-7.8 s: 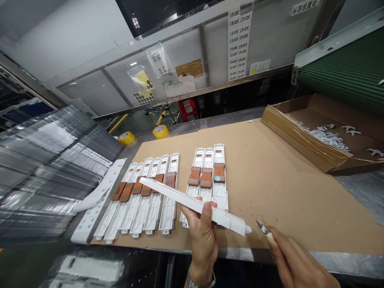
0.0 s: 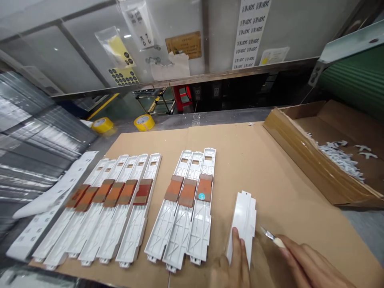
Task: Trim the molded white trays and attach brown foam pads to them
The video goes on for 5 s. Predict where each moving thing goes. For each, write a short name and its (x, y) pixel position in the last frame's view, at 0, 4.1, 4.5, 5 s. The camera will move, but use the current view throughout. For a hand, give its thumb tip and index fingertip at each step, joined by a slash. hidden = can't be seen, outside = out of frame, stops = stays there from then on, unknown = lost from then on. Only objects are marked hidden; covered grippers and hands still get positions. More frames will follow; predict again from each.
long white molded tray: (242, 236) (155, 252) (147, 216) (158, 207)
brown foam pad: (174, 189) (174, 189) (174, 186) (178, 180)

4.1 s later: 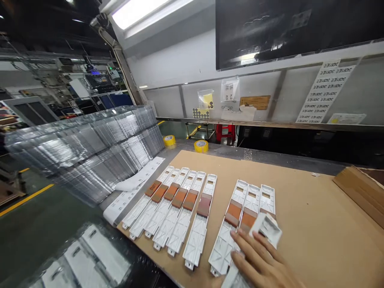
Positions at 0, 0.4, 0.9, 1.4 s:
long white molded tray: (249, 260) (216, 229) (219, 226) (222, 230)
right hand: (249, 266)/(234, 249) (226, 213)/(229, 200) (228, 213)/(231, 208) (235, 222)/(229, 196)

